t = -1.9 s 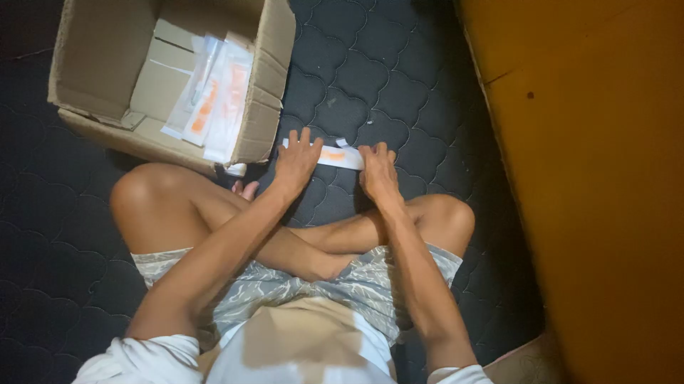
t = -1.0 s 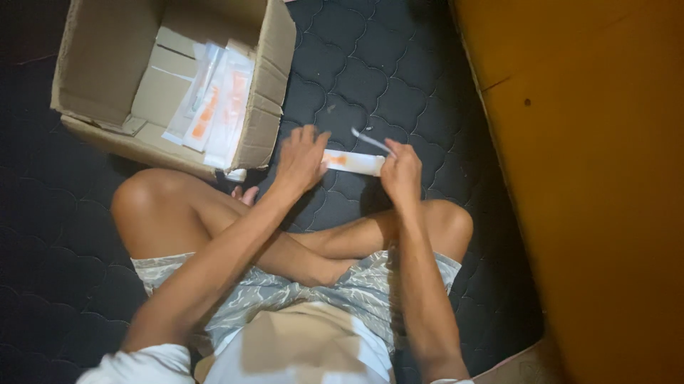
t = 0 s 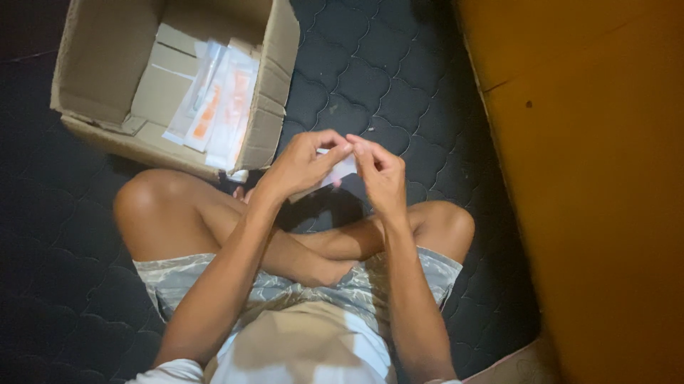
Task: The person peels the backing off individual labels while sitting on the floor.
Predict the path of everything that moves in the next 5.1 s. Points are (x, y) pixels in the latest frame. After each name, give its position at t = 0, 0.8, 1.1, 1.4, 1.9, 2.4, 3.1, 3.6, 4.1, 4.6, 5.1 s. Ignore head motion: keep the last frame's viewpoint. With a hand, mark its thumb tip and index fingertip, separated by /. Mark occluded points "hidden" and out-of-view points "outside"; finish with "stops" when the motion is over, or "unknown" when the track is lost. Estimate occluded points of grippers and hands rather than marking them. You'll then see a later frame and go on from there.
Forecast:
translucent plastic sleeve with orange print: (332, 173) (342, 155) (353, 151) (382, 163) (343, 161) (324, 155) (351, 168) (371, 159) (346, 157) (354, 172) (350, 170)
left hand: (345, 150)/(352, 154) (294, 141)/(296, 146) (295, 143)/(298, 145) (320, 152)/(325, 153) (283, 147)/(286, 148) (349, 156)/(362, 147) (281, 151)/(297, 143) (308, 140)/(322, 135) (274, 142)/(289, 138) (275, 151)/(291, 149) (376, 162)/(379, 154)
right hand: (355, 146)/(348, 138) (406, 153)/(405, 144) (414, 148)/(418, 132) (333, 157)/(330, 141) (386, 157)/(381, 145) (377, 160)/(373, 150) (395, 169)/(390, 159) (338, 154)/(340, 136) (391, 154)/(389, 145) (411, 172)/(406, 164) (377, 154)/(371, 148)

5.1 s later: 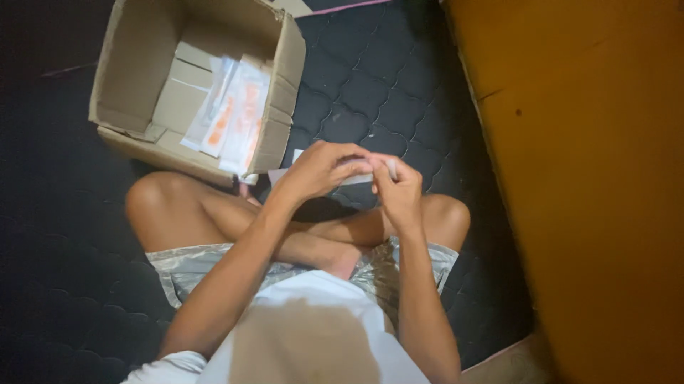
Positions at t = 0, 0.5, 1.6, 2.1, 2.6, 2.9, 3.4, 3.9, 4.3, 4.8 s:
translucent plastic sleeve with orange print: (347, 177) (354, 158) (354, 155) (356, 139) (317, 168) (319, 177) (333, 187) (311, 169) (300, 167) (327, 177)
left hand: (369, 170)/(373, 162) (300, 166)/(303, 164) (307, 177)/(310, 170) (344, 155)/(354, 145) (281, 107)/(296, 109) (302, 134)/(308, 132) (303, 145)/(305, 166) (251, 123)/(256, 155) (288, 120)/(297, 114) (331, 169)/(340, 154)
right hand: (372, 162)/(366, 157) (393, 157)/(388, 159) (402, 138)/(394, 144) (363, 168)/(366, 155) (337, 212)/(338, 206) (335, 199)/(334, 178) (317, 152)/(329, 176) (355, 187)/(358, 202) (329, 204)/(326, 205) (365, 156)/(356, 152)

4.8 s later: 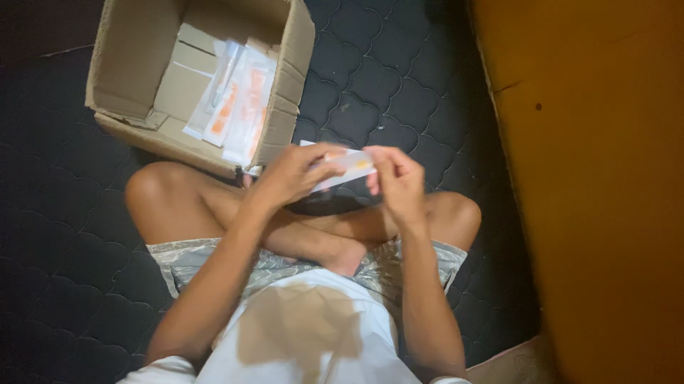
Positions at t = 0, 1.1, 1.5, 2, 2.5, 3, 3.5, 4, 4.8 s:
translucent plastic sleeve with orange print: (335, 173) (345, 167) (334, 164) (310, 161) (341, 164) (348, 157) (352, 143) (306, 168) (350, 159)
left hand: (339, 165)/(349, 149) (316, 156)/(324, 157) (281, 155)/(288, 156) (343, 176)/(344, 162) (294, 151)/(299, 156) (297, 148)/(304, 150) (335, 197)/(331, 174) (270, 131)/(275, 131) (313, 156)/(311, 158)
right hand: (375, 152)/(366, 147) (326, 168)/(318, 176) (380, 160)/(376, 150) (365, 170)/(363, 163) (393, 171)/(391, 166) (402, 168)/(403, 167) (350, 160)/(349, 154) (345, 208)/(339, 197) (398, 166)/(401, 160)

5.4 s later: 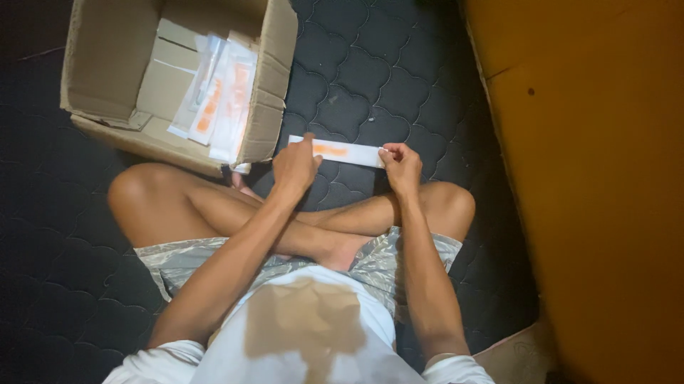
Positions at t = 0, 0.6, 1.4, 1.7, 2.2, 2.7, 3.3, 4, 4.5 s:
translucent plastic sleeve with orange print: hidden hidden (261, 104) (262, 111) (291, 75) (346, 154) (342, 171) (359, 154) (349, 148)
open cardboard box: (178, 74) (178, 74) (204, 64) (203, 64) (184, 72) stops
left hand: (318, 159)/(310, 139) (318, 148)/(322, 142) (256, 141)/(241, 128) (244, 127)/(245, 133) (251, 122)/(263, 108) (323, 177)/(322, 142) (354, 165)/(355, 175) (313, 154)/(318, 151) (304, 150)/(308, 136)
right hand: (382, 151)/(386, 146) (364, 171)/(363, 148) (282, 143)/(300, 101) (277, 144)/(297, 102) (281, 146)/(300, 108) (383, 144)/(378, 142) (364, 155)/(358, 150) (408, 148)/(402, 151) (402, 140)/(395, 145)

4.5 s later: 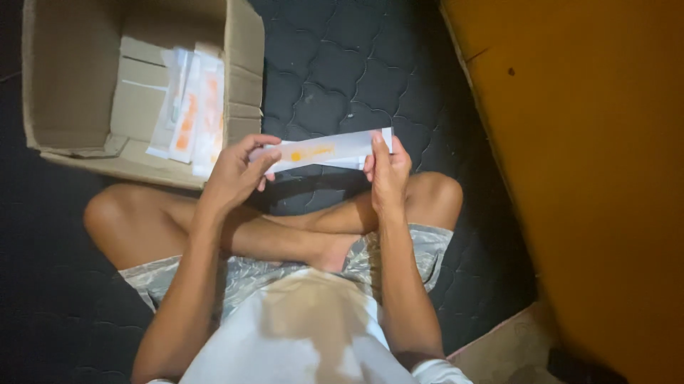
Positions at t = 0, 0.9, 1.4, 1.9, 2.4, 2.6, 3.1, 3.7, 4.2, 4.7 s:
translucent plastic sleeve with orange print: (324, 149) (341, 146) (315, 150) (334, 138) (297, 150) (321, 150) (355, 153) (318, 153) (343, 162) (325, 158)
left hand: (276, 156)/(280, 141) (280, 142)/(288, 142) (252, 144)/(258, 144) (281, 133)/(289, 126) (327, 153)/(319, 187) (297, 143)/(307, 134) (290, 143)/(302, 138) (269, 158)/(257, 131) (314, 182)/(319, 185) (277, 187)/(285, 176)
right hand: (378, 135)/(372, 140) (327, 153)/(318, 138) (361, 142)/(355, 133) (384, 141)/(378, 131) (350, 147)/(345, 137) (370, 151)/(366, 141) (335, 155)/(336, 138) (377, 142)/(370, 138) (387, 128)/(379, 127) (382, 135)/(372, 143)

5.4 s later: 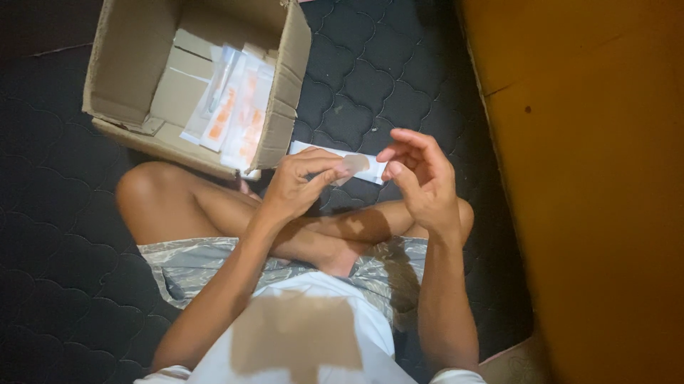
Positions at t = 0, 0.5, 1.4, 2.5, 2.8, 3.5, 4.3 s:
translucent plastic sleeve with orange print: (348, 167) (332, 192) (371, 174) (350, 160) (342, 155) (376, 139) (348, 169)
left hand: (344, 171)/(350, 171) (349, 188)/(347, 189) (326, 160)/(327, 158) (290, 134)/(298, 135) (280, 132)/(290, 134) (312, 159)/(314, 153) (316, 163)/(303, 135)
right hand: (390, 166)/(392, 132) (365, 161)/(356, 149) (323, 171)/(321, 148) (390, 167)/(388, 157) (396, 164)/(392, 158) (385, 157)/(385, 147) (365, 181)/(354, 173)

